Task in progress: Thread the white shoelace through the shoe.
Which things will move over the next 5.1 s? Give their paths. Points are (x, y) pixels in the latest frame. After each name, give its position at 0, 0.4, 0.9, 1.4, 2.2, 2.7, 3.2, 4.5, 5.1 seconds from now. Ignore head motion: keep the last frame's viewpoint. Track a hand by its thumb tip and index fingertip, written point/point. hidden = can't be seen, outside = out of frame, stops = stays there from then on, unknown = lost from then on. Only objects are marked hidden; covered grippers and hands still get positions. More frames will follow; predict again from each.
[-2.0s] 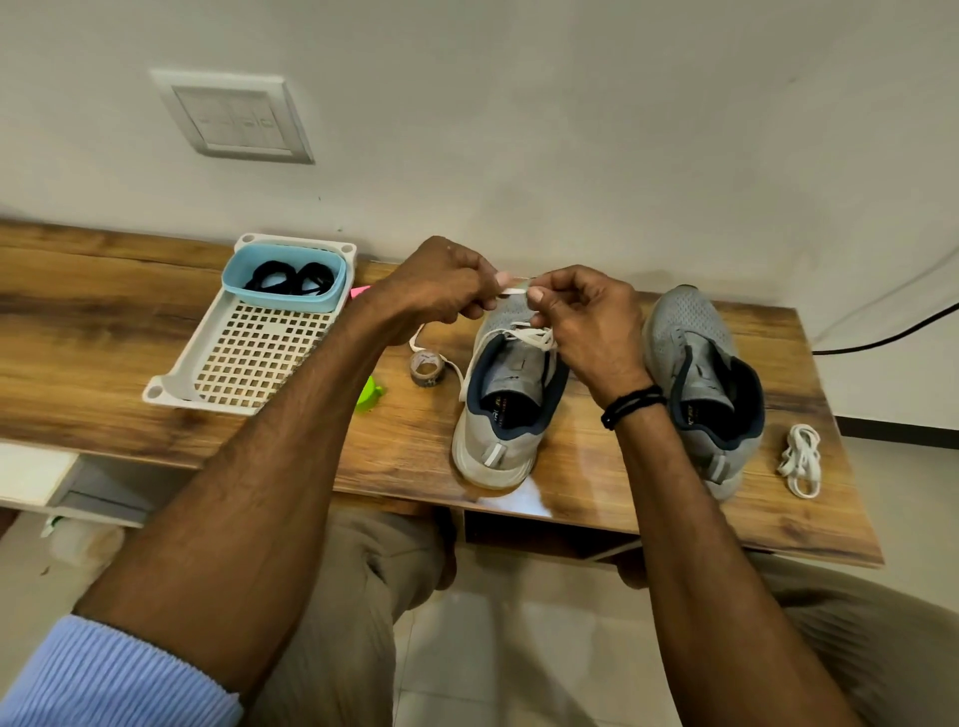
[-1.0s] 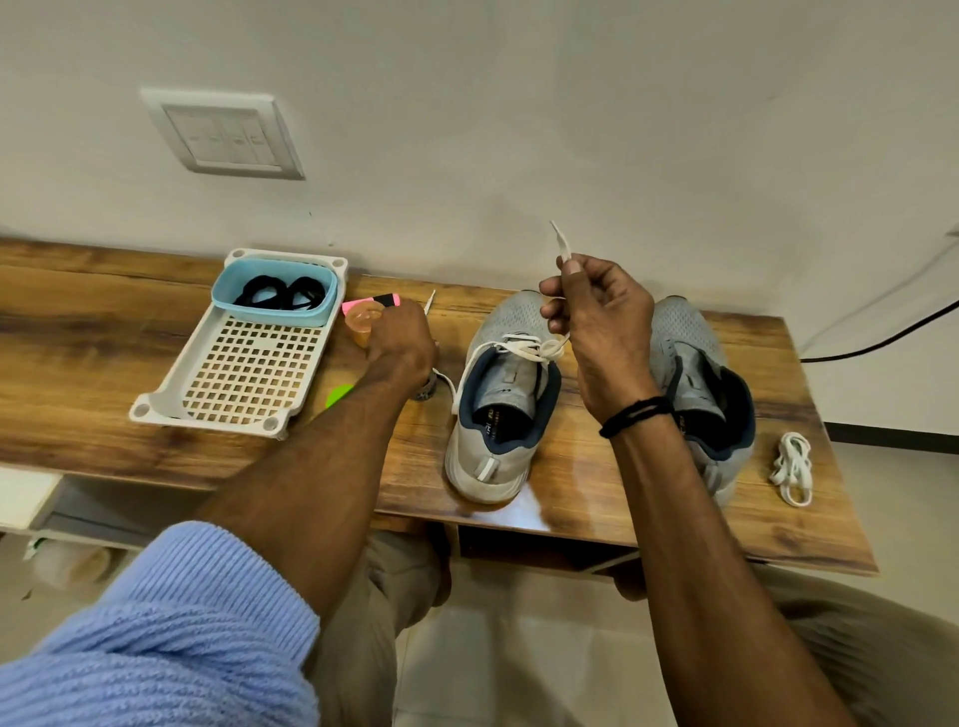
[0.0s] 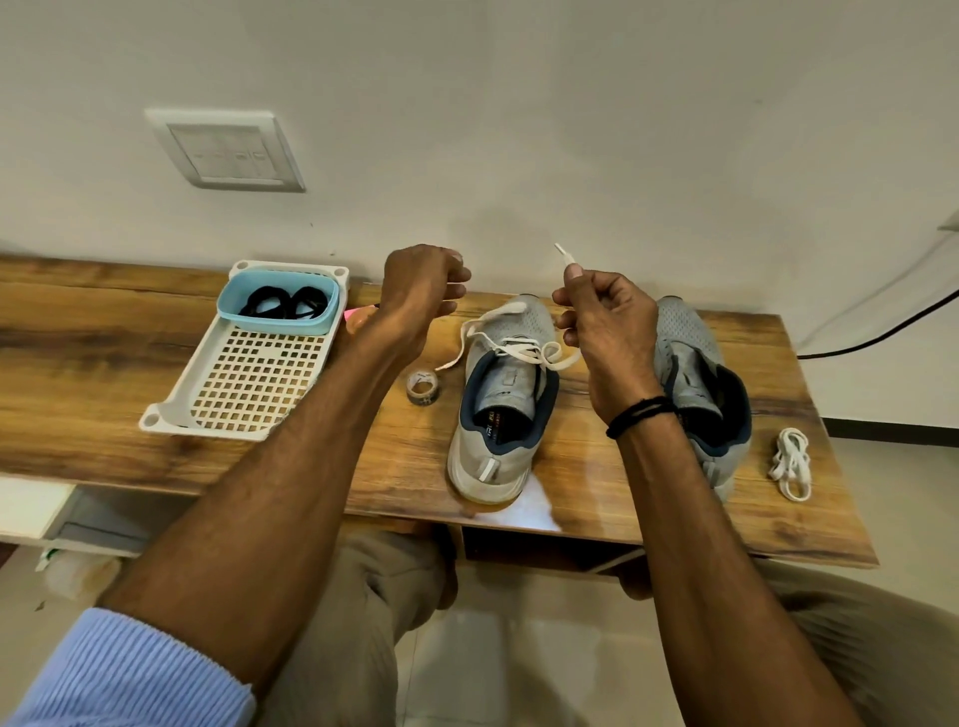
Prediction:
white shoelace: (524, 351) (533, 349) (527, 350) (501, 344) (486, 347) stops
left hand: (453, 271)/(465, 266) (500, 334)/(473, 356) (496, 364)/(484, 358) (472, 356)/(471, 359) (467, 354)/(469, 357) (468, 356)/(469, 360) (465, 360)/(465, 356) (359, 286)/(362, 305) (448, 347)/(424, 357)
right hand: (574, 265)/(567, 283) (620, 252)/(612, 263) (567, 265)/(565, 280) (503, 342)/(512, 346) (499, 352)/(493, 351) (497, 356)/(493, 359) (495, 360)/(491, 364) (525, 374)/(583, 324) (530, 364)/(583, 326)

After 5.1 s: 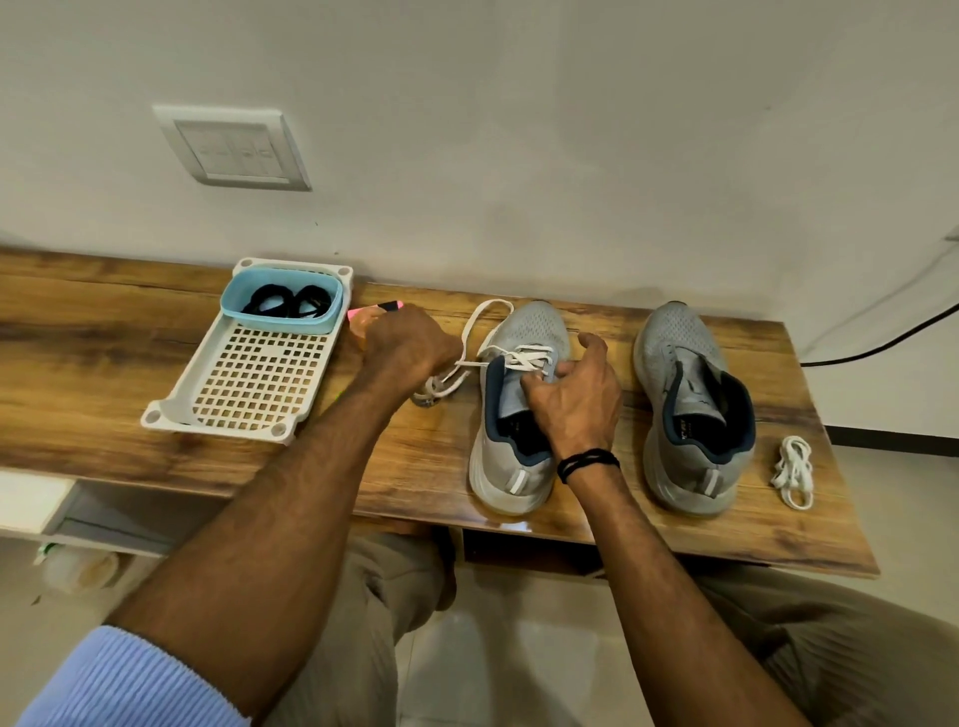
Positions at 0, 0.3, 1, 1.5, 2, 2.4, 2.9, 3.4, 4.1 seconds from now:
white shoelace: (491, 355) (492, 356) (495, 343) (539, 342) (541, 338) (530, 355) (563, 368) (548, 338) (547, 348)
left hand: (451, 349)/(427, 358) (467, 349)/(453, 370) (485, 263)/(501, 258) (383, 213)/(403, 200) (378, 198)/(397, 196) (506, 240)/(514, 253) (545, 370)/(552, 360) (550, 360)/(549, 354) (545, 359)/(534, 322)
right hand: (533, 367)/(588, 330) (545, 358)/(585, 333) (522, 321)/(540, 303) (581, 314)/(588, 311) (587, 321)/(587, 315) (532, 376)/(558, 384) (575, 397)/(572, 384) (556, 341)/(561, 378) (583, 386)/(570, 376)

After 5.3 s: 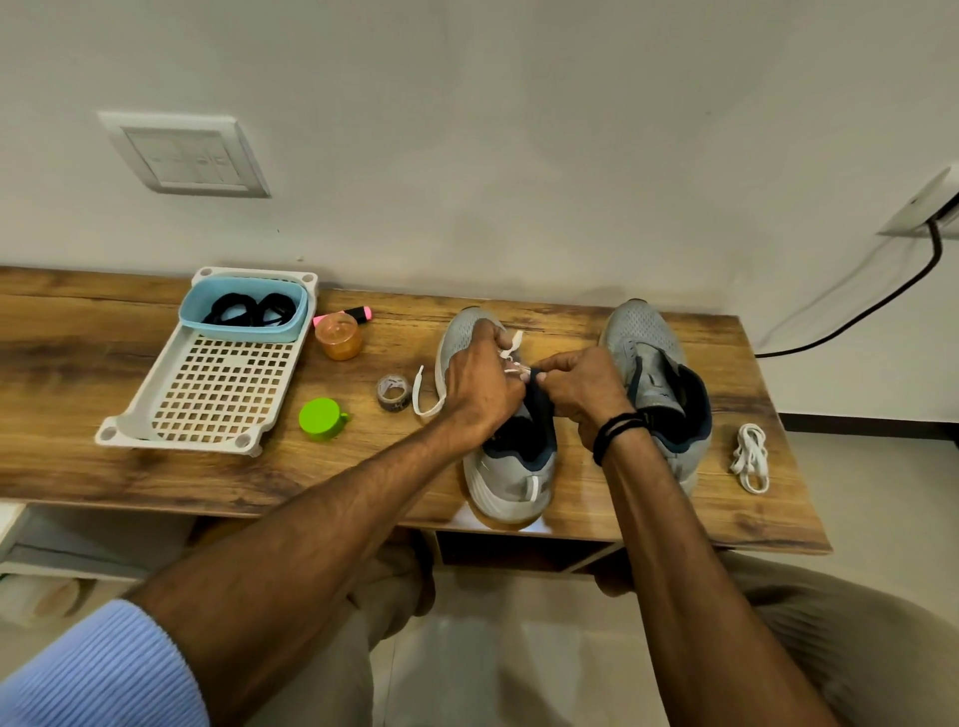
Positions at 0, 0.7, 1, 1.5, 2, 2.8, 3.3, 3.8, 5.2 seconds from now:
grey sneaker with white lacing: (501, 420) (500, 419) (502, 419) (482, 409) (483, 407) (481, 405) (484, 406) (489, 397) (480, 396)
white shoelace: (512, 357) (513, 353) (516, 354) (507, 343) (505, 348) (510, 355) (493, 353) (493, 353) (470, 349)
left hand: (521, 374)/(513, 350) (514, 373)/(517, 376) (516, 370)/(518, 376) (504, 368)/(510, 364) (488, 379)/(489, 349) (475, 376)/(448, 339) (483, 369)/(462, 342) (477, 355)/(450, 338) (441, 368)/(440, 367)
right hand: (531, 383)/(521, 383) (544, 383)/(528, 375) (546, 385)/(533, 373) (526, 364)/(514, 372) (547, 368)/(535, 369) (601, 333)/(589, 321) (502, 372)/(528, 349) (541, 373)/(546, 374) (481, 350)/(467, 337)

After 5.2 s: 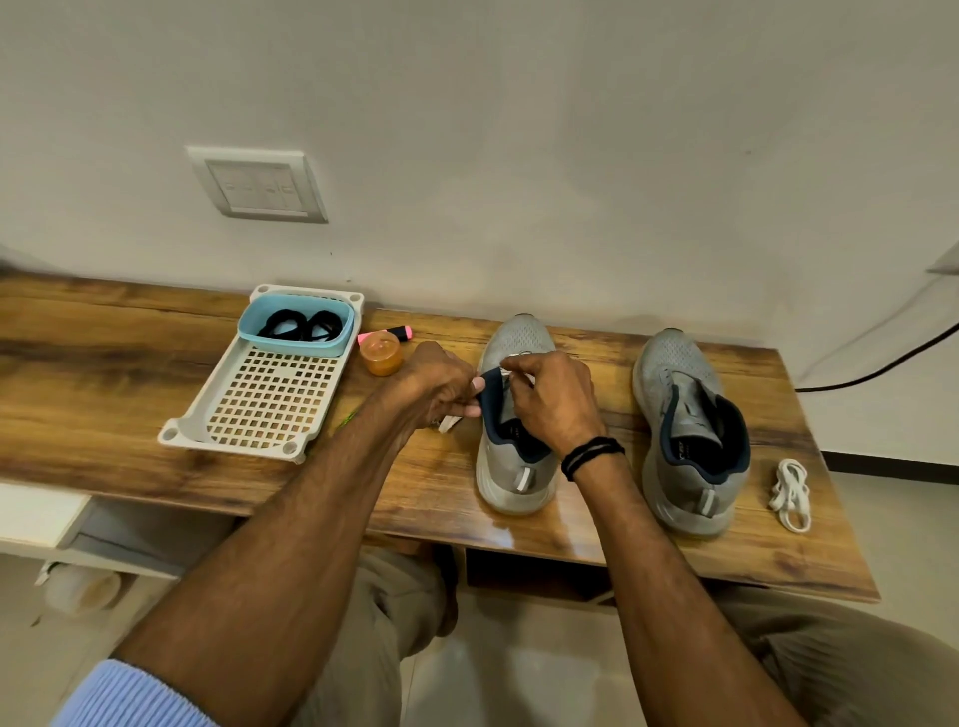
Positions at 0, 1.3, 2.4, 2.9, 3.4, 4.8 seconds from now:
white shoelace: (508, 370) (526, 364) (515, 373) (514, 376) (523, 372) (503, 387)
left hand: (480, 387)/(478, 387) (483, 384)/(486, 396) (486, 379)/(495, 384) (488, 379)/(494, 386) (495, 378)/(495, 384) (472, 360)/(454, 358)
right hand: (520, 372)/(506, 359) (513, 376)/(506, 394) (520, 388)/(513, 387) (511, 382)/(514, 389) (520, 386)/(518, 379) (553, 429)/(585, 387)

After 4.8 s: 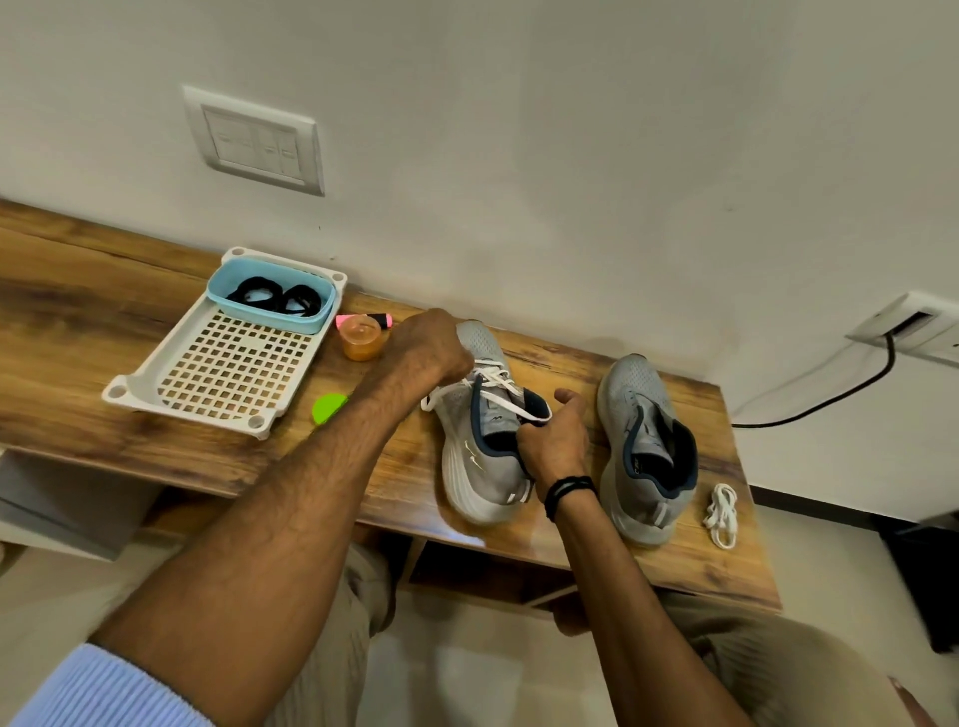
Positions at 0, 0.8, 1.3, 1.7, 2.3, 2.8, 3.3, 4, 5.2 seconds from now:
grey sneaker with white lacing: (487, 424) (520, 416) (524, 414) (529, 415) (529, 415) (534, 419) (533, 418) (532, 416) (525, 415)
white shoelace: (489, 387) (507, 380) (508, 374) (528, 348) (542, 369) (541, 374) (552, 373) (550, 377) (538, 369)
left hand: (462, 356)/(445, 353) (489, 397)/(479, 377) (500, 315)/(521, 316) (534, 334)/(539, 340) (571, 330)/(577, 335) (549, 342)/(549, 348) (555, 373)/(550, 377) (556, 384)/(554, 380) (558, 383)/(549, 394)
right hand: (528, 433)/(561, 397) (548, 414)/(567, 398) (557, 406)/(572, 390) (566, 342)/(547, 351) (607, 332)/(609, 314) (575, 399)/(572, 407) (576, 402)/(565, 403) (574, 403)/(563, 400) (578, 407)/(566, 395)

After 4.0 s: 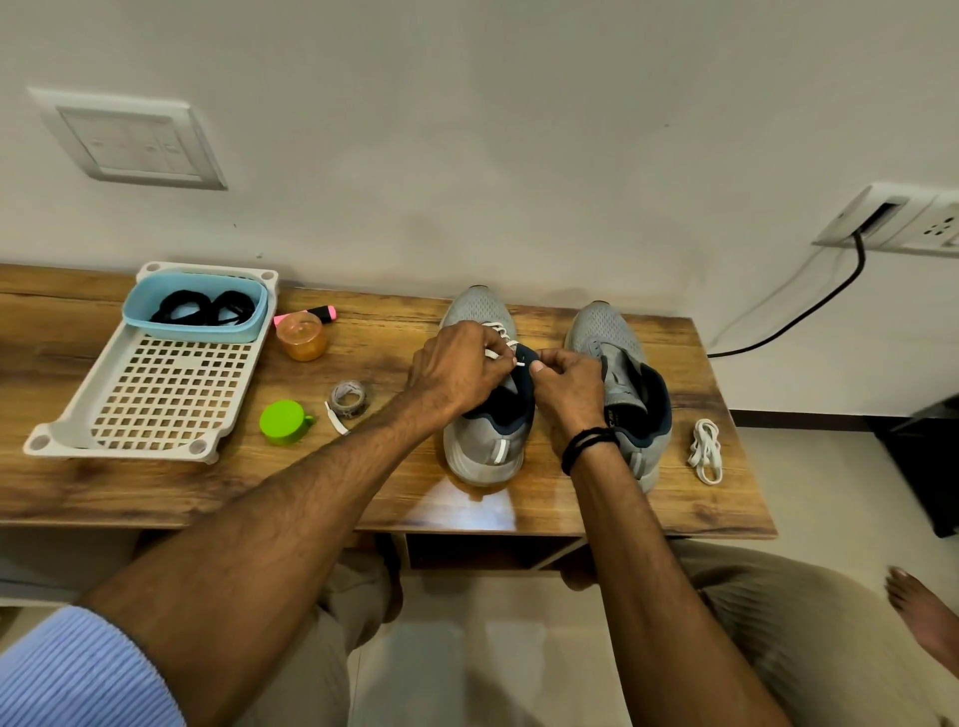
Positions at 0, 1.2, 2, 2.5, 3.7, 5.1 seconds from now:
white shoelace: (502, 343) (490, 337) (504, 353) (495, 352) (485, 346) (483, 372)
left hand: (509, 350)/(508, 346) (511, 348)/(506, 361) (507, 363)/(501, 366) (503, 356)/(500, 356) (461, 363)/(446, 342) (455, 367)/(471, 348)
right hand: (532, 366)/(519, 365) (536, 370)/(523, 359) (526, 370)/(513, 358) (521, 368)/(508, 350) (516, 361)/(530, 384) (527, 401)/(527, 406)

